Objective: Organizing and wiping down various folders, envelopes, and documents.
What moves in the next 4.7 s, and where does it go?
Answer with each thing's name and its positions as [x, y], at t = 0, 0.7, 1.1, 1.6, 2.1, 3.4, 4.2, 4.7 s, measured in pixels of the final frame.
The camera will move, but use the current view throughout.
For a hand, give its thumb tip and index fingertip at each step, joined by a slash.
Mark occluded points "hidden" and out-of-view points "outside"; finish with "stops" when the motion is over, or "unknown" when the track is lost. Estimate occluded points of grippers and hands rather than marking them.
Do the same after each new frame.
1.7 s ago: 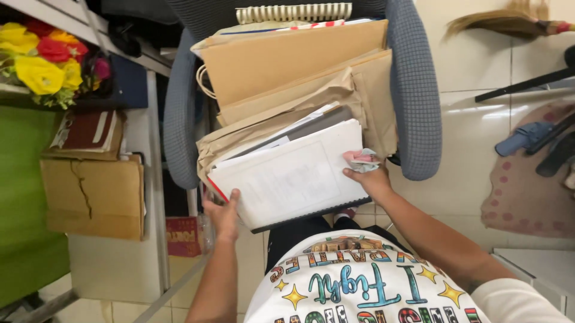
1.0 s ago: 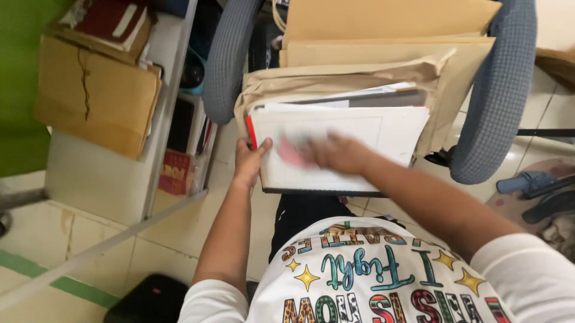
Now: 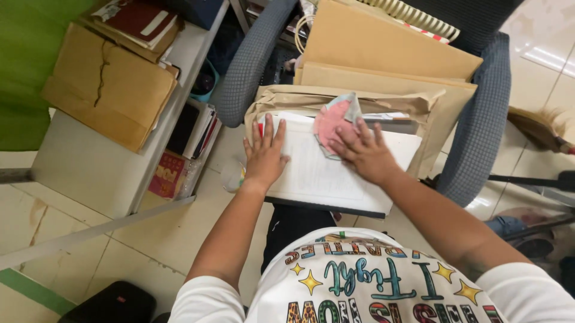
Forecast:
pink and grey cleaning cloth: [336, 126] [326, 156] [321, 161] [336, 121] [311, 120] [407, 130] [438, 98] [426, 47]
white document with black binding: [334, 164] [342, 167] [338, 168] [340, 169] [348, 170] [335, 157] [349, 137] [367, 50]
left hand: [288, 159]/[283, 121] [309, 164]/[327, 136] [301, 180]/[319, 150] [295, 158]/[320, 132] [320, 150]/[321, 120] [282, 178]/[262, 171] [284, 155]/[283, 141] [293, 107]/[288, 86]
right hand: [343, 159]/[330, 141] [353, 171]/[332, 169] [349, 184]/[327, 171] [354, 158]/[336, 144] [331, 167]/[315, 154] [399, 150]/[419, 136] [421, 118]/[448, 100] [415, 76]/[414, 49]

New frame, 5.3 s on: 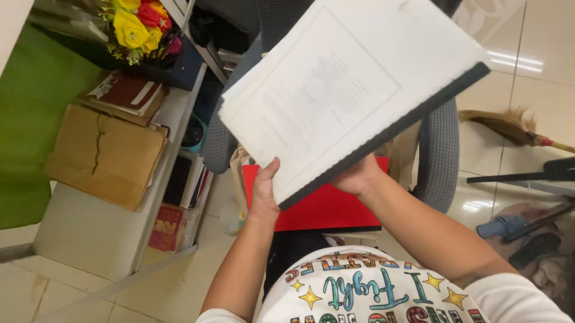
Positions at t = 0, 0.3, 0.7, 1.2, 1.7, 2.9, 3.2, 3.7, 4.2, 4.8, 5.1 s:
pink and grey cleaning cloth: hidden hidden hidden hidden [247, 173] [258, 176] [300, 139] [393, 134] [367, 165] [317, 154] [335, 169]
white document with black binding: [346, 97] [381, 122] [339, 137] [270, 149] [105, 210] [102, 166] [105, 147] stops
red folder with black spine: [319, 205] [319, 205] [319, 205] [319, 205] [319, 205] [319, 205] [319, 205] [313, 181] [337, 168] [338, 183] [336, 180]
left hand: [278, 162]/[285, 149] [292, 178]/[299, 165] [268, 180]/[274, 163] [227, 209]/[235, 182] [116, 243]/[107, 227] [149, 179]/[153, 176] [222, 185]/[218, 184] [276, 191]/[253, 185] [276, 190]/[257, 182] [265, 183]/[262, 182] [277, 190]/[260, 182]
right hand: [355, 115]/[323, 116] [385, 102]/[340, 103] [370, 112]/[328, 111] [301, 76]/[277, 83] [249, 169]/[248, 171] [263, 174]/[262, 174] [320, 138]/[312, 140] [406, 139]/[395, 127] [362, 188]/[361, 162] [313, 193]/[294, 184] [337, 207]/[314, 205]

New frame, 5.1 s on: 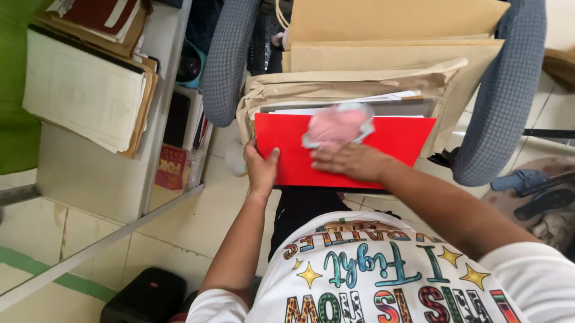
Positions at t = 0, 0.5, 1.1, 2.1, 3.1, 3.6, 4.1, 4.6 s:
pink and grey cleaning cloth: [339, 126] [422, 129] [442, 88] hidden hidden [263, 140] [265, 145] [276, 138]
red folder with black spine: [341, 151] [335, 153] [342, 135] [384, 41] [214, 90] [62, 186] [42, 145] [91, 126]
left hand: [274, 148]/[256, 140] [283, 150]/[264, 144] [282, 149]/[283, 136] [276, 120]/[280, 98] [210, 158]/[217, 137] [114, 226]/[113, 204] [86, 164]/[83, 156] [141, 141]/[140, 133]
right hand: [339, 167]/[315, 164] [408, 143]/[430, 120] [438, 89]/[448, 80] outside [294, 86]/[256, 104] [277, 107]/[260, 118] [271, 119]/[261, 126] [285, 118]/[280, 120]

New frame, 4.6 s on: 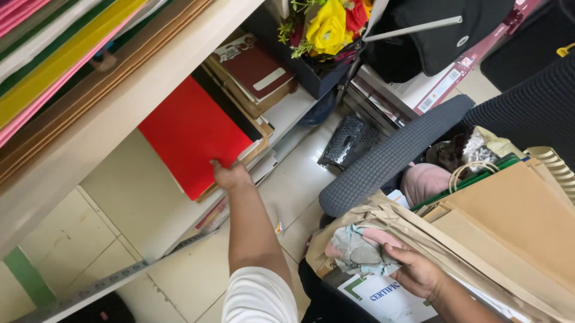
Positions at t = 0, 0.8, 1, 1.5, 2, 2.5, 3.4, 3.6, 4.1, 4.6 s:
pink and grey cleaning cloth: [364, 249] [451, 233] [520, 271] [531, 310] [515, 293] outside outside outside [488, 257] [396, 259]
red folder with black spine: [196, 133] [237, 140] stops
grey folder labelled Certificates: [395, 301] [395, 301] [389, 277] [389, 266] [392, 271] [492, 262] [496, 217] [550, 254] [535, 246] [241, 159]
left hand: [212, 157]/[214, 149] [323, 215]/[316, 204] [368, 252]/[357, 230] [374, 247]/[354, 228] [374, 268]/[373, 254] [457, 257]/[463, 238] [421, 245]/[413, 208] [421, 249]/[414, 214] [398, 233]/[386, 192] [227, 220]/[229, 204]
right hand: [390, 243]/[371, 232] [492, 259]/[458, 217] [564, 302]/[528, 250] outside/[543, 294] [540, 312]/[530, 283] [569, 293]/outside outside outside outside [431, 246]/[408, 246]

